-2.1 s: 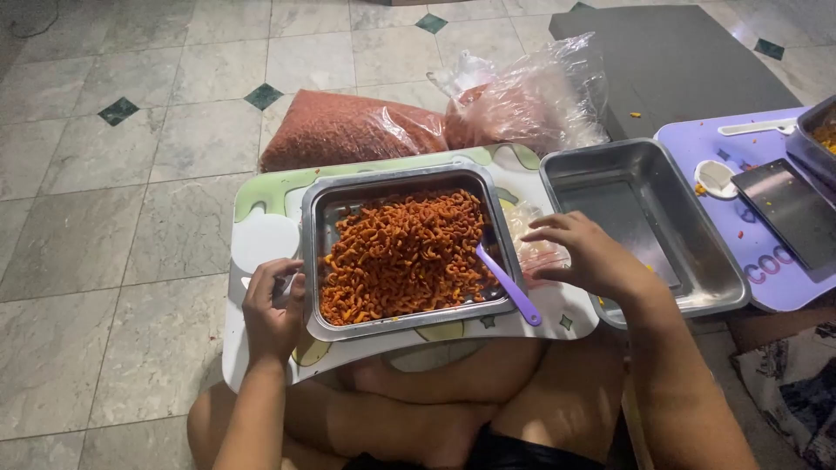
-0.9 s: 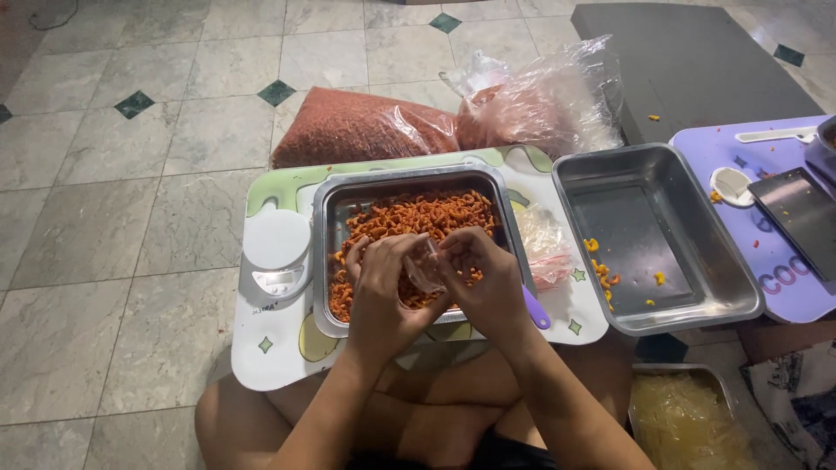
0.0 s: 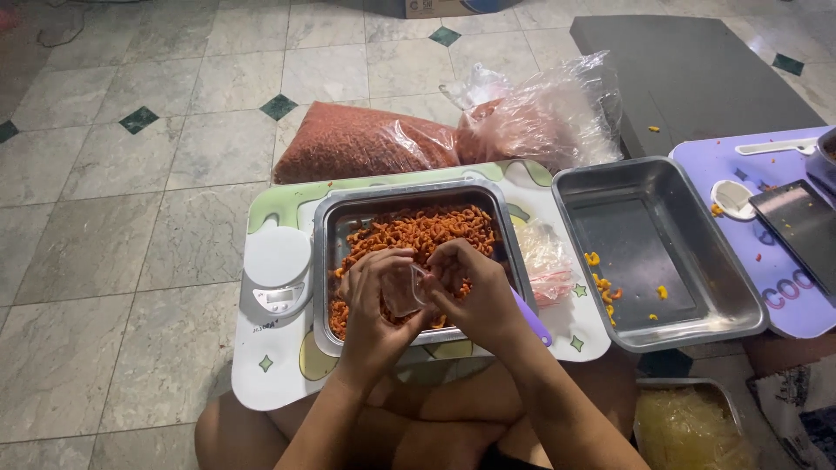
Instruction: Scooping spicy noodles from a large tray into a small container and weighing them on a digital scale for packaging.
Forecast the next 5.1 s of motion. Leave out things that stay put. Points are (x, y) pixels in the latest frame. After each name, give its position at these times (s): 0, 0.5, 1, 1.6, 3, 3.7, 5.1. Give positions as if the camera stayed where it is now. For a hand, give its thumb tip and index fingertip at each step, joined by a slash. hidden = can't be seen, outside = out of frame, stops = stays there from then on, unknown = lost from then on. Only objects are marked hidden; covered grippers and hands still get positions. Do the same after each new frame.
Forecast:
small clear plastic bag: (404, 289) (353, 285) (343, 283) (344, 288) (358, 295) stops
purple plastic spoon: (525, 311) (511, 308) (518, 267) (420, 297) (476, 266) (420, 299) (489, 257)
left hand: (443, 305)/(413, 259) (383, 297)/(348, 260) (373, 294)/(339, 263) (374, 300)/(341, 265) (381, 304)/(356, 275) (380, 301)/(354, 267) (382, 305)/(359, 276)
right hand: (427, 281)/(429, 263) (515, 337)/(546, 321) (532, 276)/(531, 254) (453, 315)/(442, 303) (526, 270)/(509, 261) (488, 309)/(476, 292) (552, 264)/(532, 255)

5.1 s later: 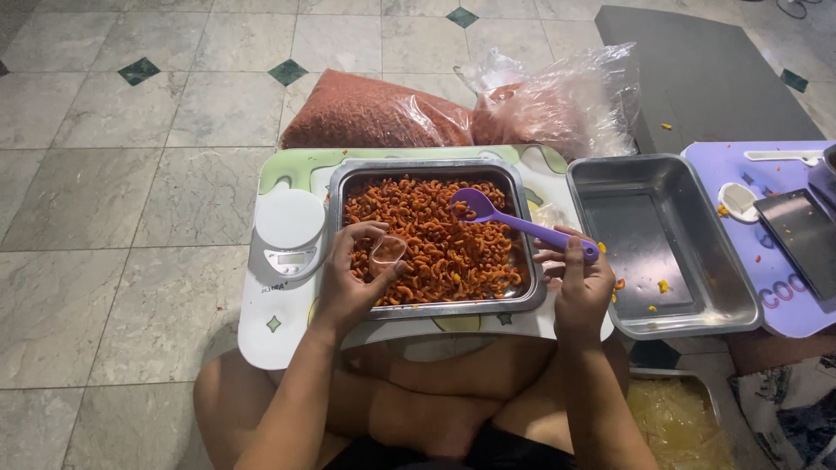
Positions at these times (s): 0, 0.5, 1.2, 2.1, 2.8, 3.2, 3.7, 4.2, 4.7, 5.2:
purple plastic spoon: (520, 225) (472, 245) (506, 236) (499, 230) (519, 218) (516, 229) (486, 237) (508, 231) (507, 234) (468, 249)
left hand: (405, 267)/(383, 237) (409, 272)/(381, 227) (411, 272)/(387, 231) (403, 264)/(379, 228) (402, 263)/(378, 222) (399, 261)/(379, 226) (405, 266)/(376, 218) stops
right hand: (576, 239)/(555, 230) (528, 277)/(514, 259) (547, 250)/(527, 239) (555, 256)/(533, 242) (535, 248)/(530, 230) (565, 242)/(547, 231) (543, 262)/(523, 248) (549, 250)/(537, 236) (553, 248)/(533, 238) (518, 279)/(508, 259)

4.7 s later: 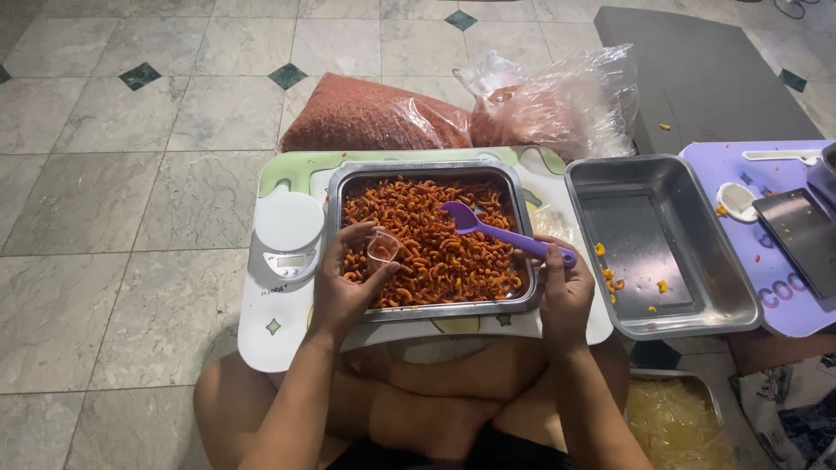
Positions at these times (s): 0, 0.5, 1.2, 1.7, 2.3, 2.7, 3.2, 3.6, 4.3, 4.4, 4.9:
purple plastic spoon: (504, 235) (465, 251) (513, 230) (484, 240) (499, 237) (494, 237) (457, 259) (500, 238) (465, 253) (467, 253) (487, 241)
right hand: (550, 249)/(531, 239) (515, 280)/(505, 260) (567, 247)/(545, 236) (524, 271)/(513, 255) (539, 252)/(523, 241) (542, 250)/(522, 240) (508, 287)/(497, 267) (533, 255)/(521, 242) (519, 275)/(500, 256) (517, 274)/(496, 259) (526, 260)/(513, 247)

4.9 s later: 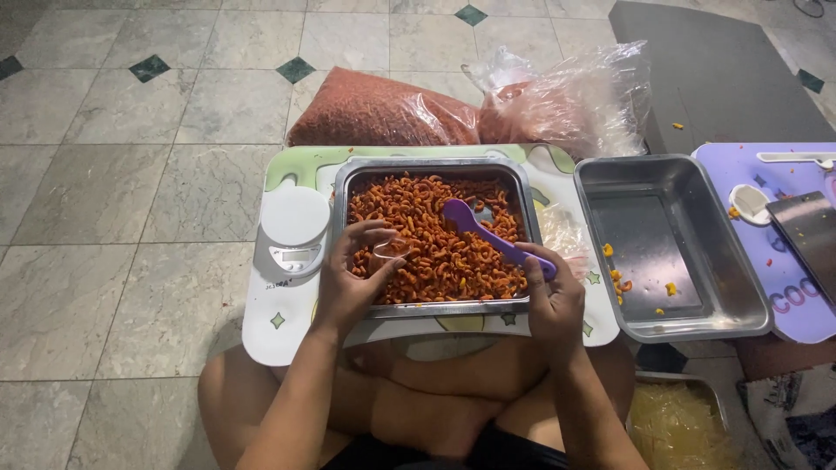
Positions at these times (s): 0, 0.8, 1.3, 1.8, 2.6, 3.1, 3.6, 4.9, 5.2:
small clear plastic bag: (388, 253) (389, 250) (368, 254) (296, 218) (281, 207) (277, 207) (370, 246) (533, 260) (534, 260)
purple plastic spoon: (495, 240) (487, 244) (524, 238) (524, 239) (517, 236) (511, 237) (505, 242) (489, 241) (489, 241)
left hand: (408, 264)/(385, 222) (410, 267)/(379, 217) (368, 242)/(356, 233) (306, 225)/(308, 208) (251, 247)/(236, 214) (285, 236)/(262, 195) (361, 243)/(379, 234) (312, 284)/(297, 273) (313, 283)/(300, 273)
right hand: (534, 260)/(521, 246) (538, 274)/(522, 254) (583, 261)/(595, 241) (601, 263)/(595, 244) (588, 258)/(591, 248) (584, 259)/(585, 248) (542, 284)/(535, 279) (560, 263)/(562, 262) (561, 263)/(562, 261)

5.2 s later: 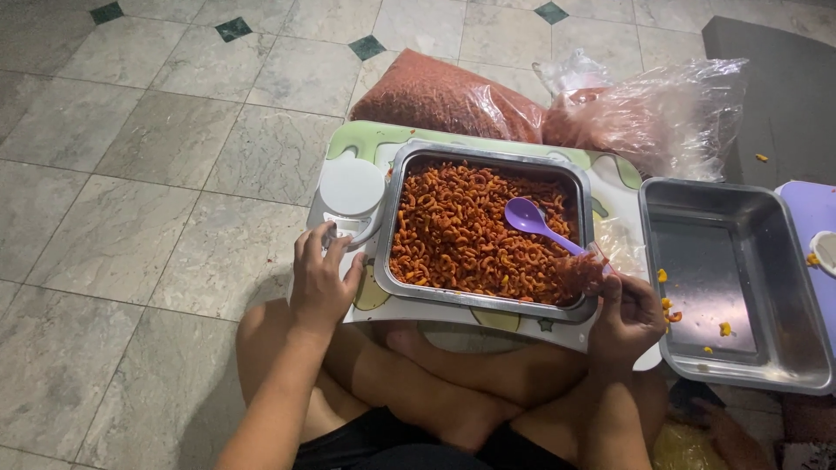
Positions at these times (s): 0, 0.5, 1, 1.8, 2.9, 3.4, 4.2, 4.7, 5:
small clear plastic bag: (584, 270) (583, 271) (581, 271) (582, 272) (441, 257) (350, 175) (340, 185) (340, 185) (350, 193)
left hand: (360, 254)/(349, 242) (368, 254)/(323, 221) (370, 257)/(319, 206) (367, 256)/(323, 208) (434, 262)/(434, 246) (345, 190)/(344, 178) (293, 218)/(283, 191) (317, 211)/(307, 178) (342, 207)/(367, 160)
right hand: (614, 278)/(614, 276) (613, 279)/(613, 276) (612, 278)/(612, 276) (614, 278)/(614, 277) (547, 297)/(547, 279) (652, 293)/(654, 284) (648, 282)/(670, 270) stops

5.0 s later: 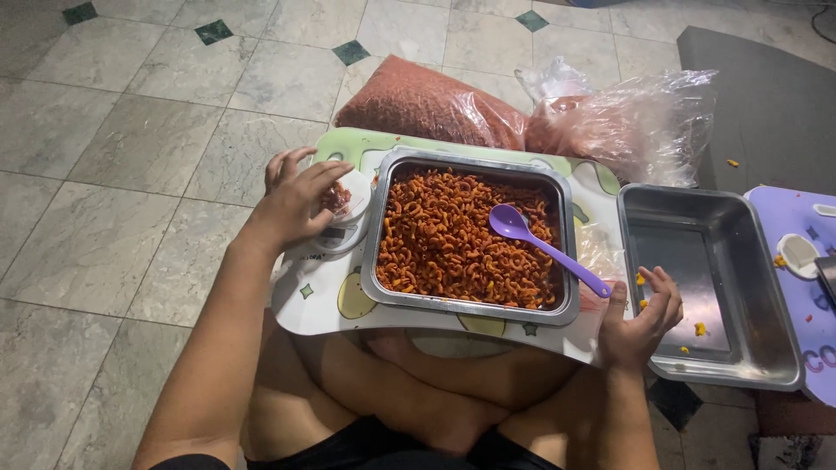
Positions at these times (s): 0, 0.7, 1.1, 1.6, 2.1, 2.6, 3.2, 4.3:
small clear plastic bag: (334, 198) (379, 187) (430, 201) (446, 211) (444, 207) (440, 199) (416, 187) (337, 190)
left hand: (327, 212)/(351, 166) (373, 192)/(391, 171) (423, 210)/(440, 185) (438, 218)/(452, 194) (435, 206)/(438, 200) (438, 205)/(440, 195) (428, 192)/(432, 177) (276, 206)/(277, 215)

